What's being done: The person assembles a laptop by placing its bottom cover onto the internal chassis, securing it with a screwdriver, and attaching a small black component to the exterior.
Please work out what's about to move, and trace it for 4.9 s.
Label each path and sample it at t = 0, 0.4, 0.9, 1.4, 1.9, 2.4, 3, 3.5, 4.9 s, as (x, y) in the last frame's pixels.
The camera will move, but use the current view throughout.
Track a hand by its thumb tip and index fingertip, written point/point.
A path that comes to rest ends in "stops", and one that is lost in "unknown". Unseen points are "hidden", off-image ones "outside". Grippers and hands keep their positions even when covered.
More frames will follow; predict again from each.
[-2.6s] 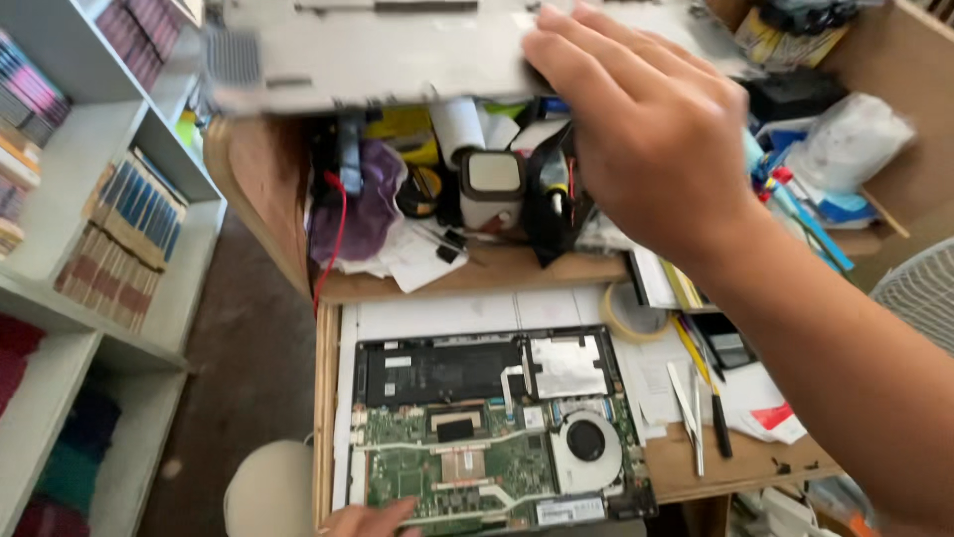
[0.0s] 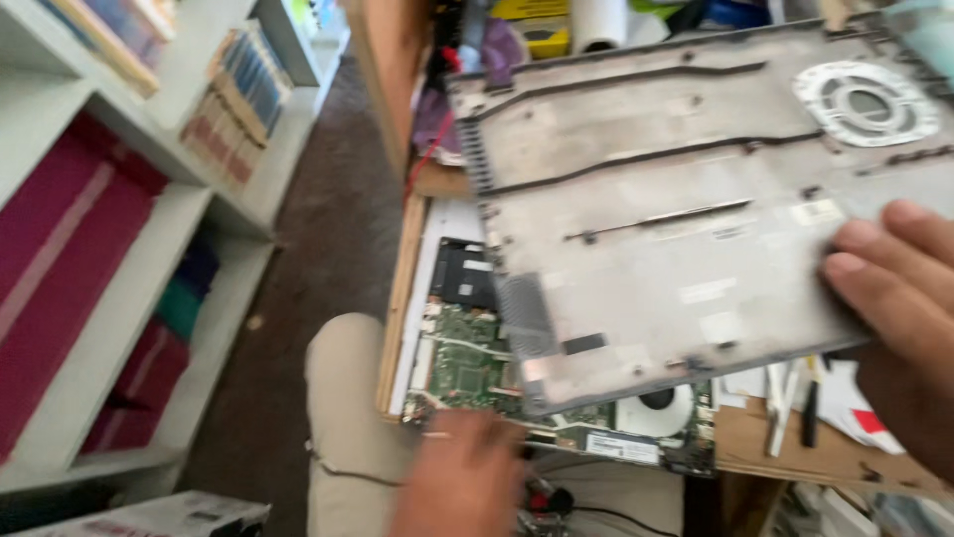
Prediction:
gray laptop bottom cover: (701, 216) (668, 259) (628, 267) (536, 187) (583, 246) (572, 265) (614, 263) (594, 334) (565, 348)
left hand: (515, 469)/(512, 441) (406, 356)/(349, 301) (365, 257)/(385, 236) (340, 203)/(345, 190) (391, 236)/(394, 239) (398, 250)/(402, 254) (459, 290)/(454, 236) (421, 323)/(431, 302) (424, 353)/(418, 329)
right hand: (890, 324)/(844, 272) (831, 385)/(769, 316) (834, 312)/(826, 227) (901, 240)/(902, 173) (849, 336)/(833, 231) (794, 340)/(777, 273) (804, 317)/(803, 291) (762, 367)/(765, 331) (706, 409)/(719, 377)

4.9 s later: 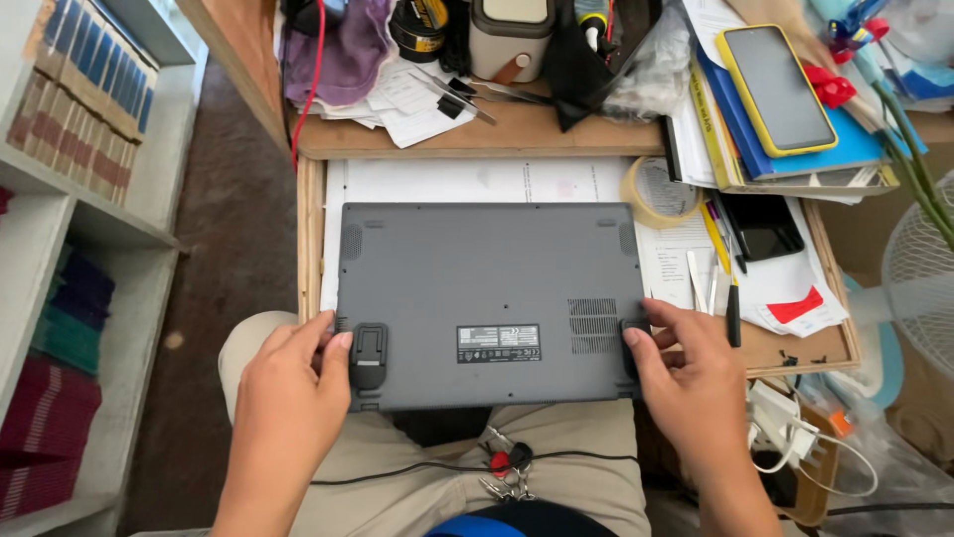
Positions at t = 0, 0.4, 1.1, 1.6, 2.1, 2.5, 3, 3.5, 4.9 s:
gray laptop bottom cover: (490, 304) (489, 304) (500, 316) (500, 305) (480, 320) (499, 315) (497, 307) (491, 309) (500, 287)
left hand: (340, 340)/(332, 316) (341, 340)/(333, 320) (349, 338)/(331, 324) (317, 304)/(351, 303) (315, 308)/(334, 282) (334, 284)/(350, 261) (348, 234)/(346, 257) (564, 182)/(521, 221) (300, 326)/(348, 323)
right hand: (635, 336)/(644, 302) (636, 331)/(645, 303) (642, 324)/(635, 297) (675, 315)/(664, 269) (653, 264)/(646, 264) (653, 224)/(644, 240) (643, 211)/(635, 231) (624, 204)/(623, 227) (652, 253)/(631, 264)

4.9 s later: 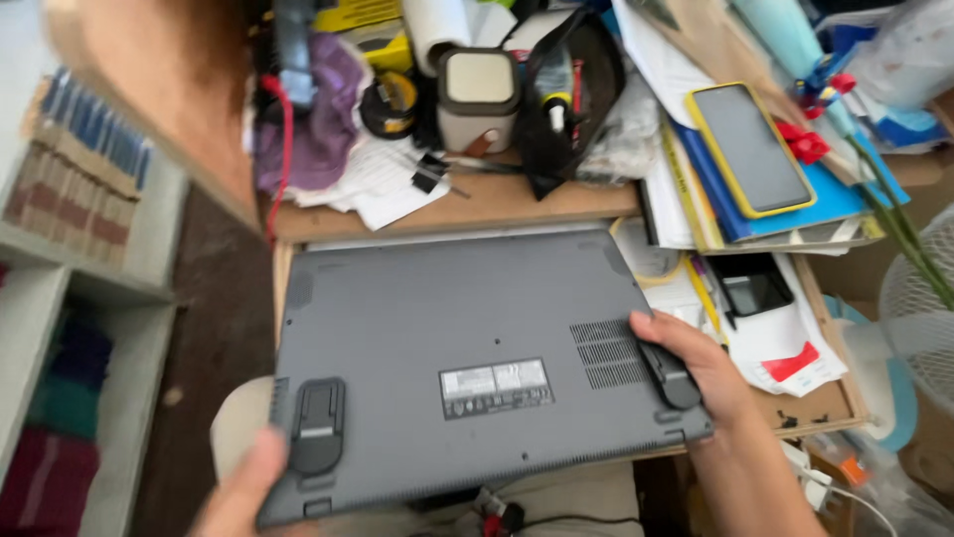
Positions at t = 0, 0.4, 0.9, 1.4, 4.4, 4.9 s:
gray laptop bottom cover: (480, 365) (455, 367) (467, 371) (474, 369) (459, 333) (459, 333)
laptop chassis with motherboard: hidden (466, 458) (450, 487) (342, 527) hidden hidden
small black-handled screwdriver: (725, 363) (725, 363) (725, 363) (725, 363) (886, 375) (865, 353)
left hand: (275, 425)/(327, 411) (247, 426)/(314, 389) (274, 436)/(319, 403) (276, 437)/(320, 416) unknown
right hand: (633, 320)/(615, 330) (645, 326)/(633, 330) (538, 483)/(530, 432) outside/(366, 514) outside (859, 343)/(864, 332)

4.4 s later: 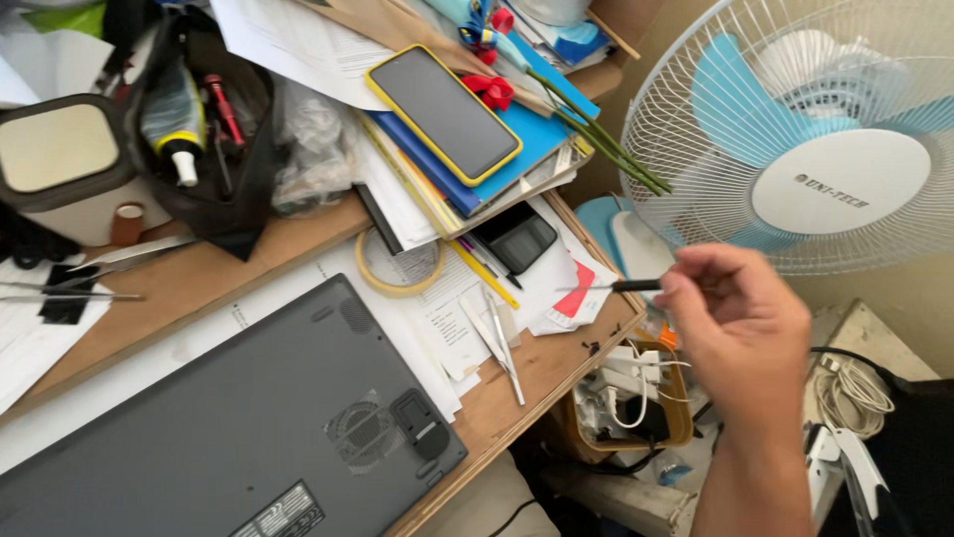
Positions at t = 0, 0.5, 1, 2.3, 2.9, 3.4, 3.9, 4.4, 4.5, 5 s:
small black-handled screwdriver: (632, 285) (622, 264) (626, 334) (597, 332) (604, 316) (586, 300) (507, 337) (377, 401) (380, 402) (420, 445)
right hand: (667, 282)/(673, 258) (595, 276)/(594, 264) (615, 343)/(606, 330) (603, 347)/(593, 331) (595, 329)/(599, 326) (574, 315)/(578, 306) (490, 345)/(488, 339) (380, 407)/(381, 401) (383, 408)/(382, 400) (417, 450)/(418, 437)

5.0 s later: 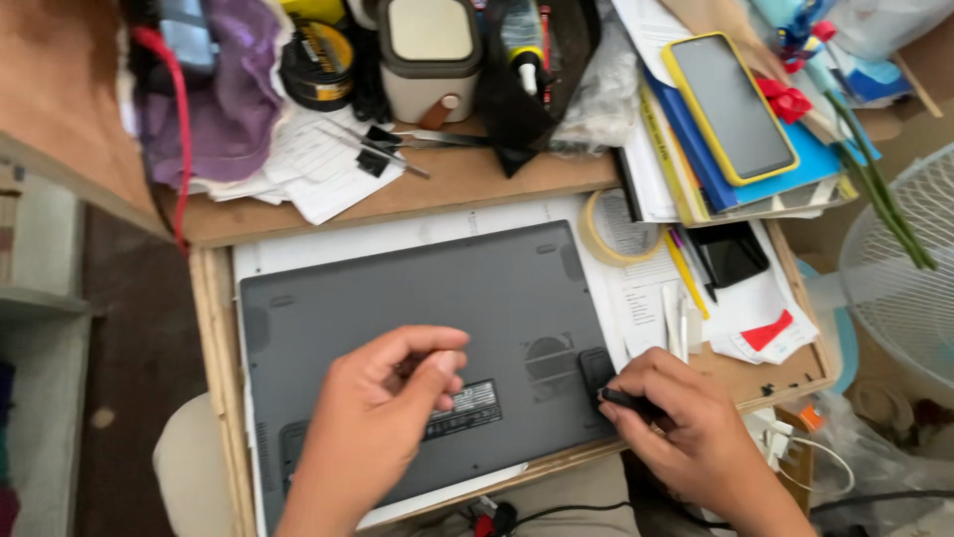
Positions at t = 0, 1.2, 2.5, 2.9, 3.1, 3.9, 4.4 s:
small black-handled screwdriver: (628, 401) (489, 455) (518, 289) (498, 310) (497, 308) (454, 360) (452, 365)
left hand: (447, 360)/(468, 344) (289, 422)/(286, 415) (357, 400)/(373, 378) (372, 390)/(379, 388) (372, 390)/(376, 385) (334, 401)/(340, 391) (185, 419)/(178, 401)
right hand: (605, 405)/(610, 394) (490, 461)/(479, 449) (514, 319)/(497, 290) (500, 329)/(508, 261) (498, 326)/(501, 263) (449, 371)/(451, 329) (457, 371)/(441, 326)

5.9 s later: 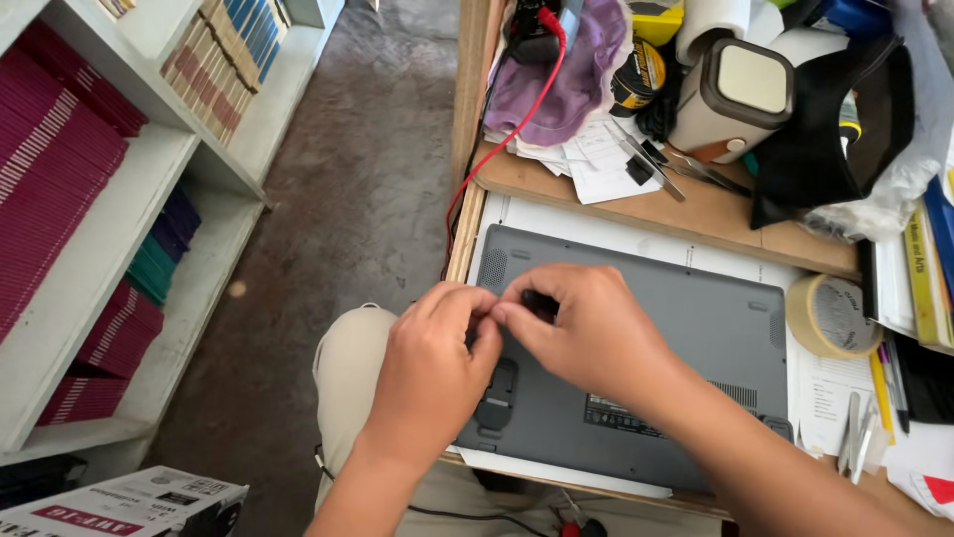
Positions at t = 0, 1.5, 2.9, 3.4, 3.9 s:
small black-handled screwdriver: (537, 303) hidden (497, 265) (506, 257) (507, 261)
left hand: (487, 319)/(491, 310) (408, 321)/(414, 311) (494, 287)/(492, 285) (491, 281)/(494, 286) (485, 276)/(512, 292)
right hand: (508, 312)/(504, 320) (496, 303)/(480, 281) (482, 276)/(480, 216) (499, 270)/(476, 198) (496, 268)/(478, 237)

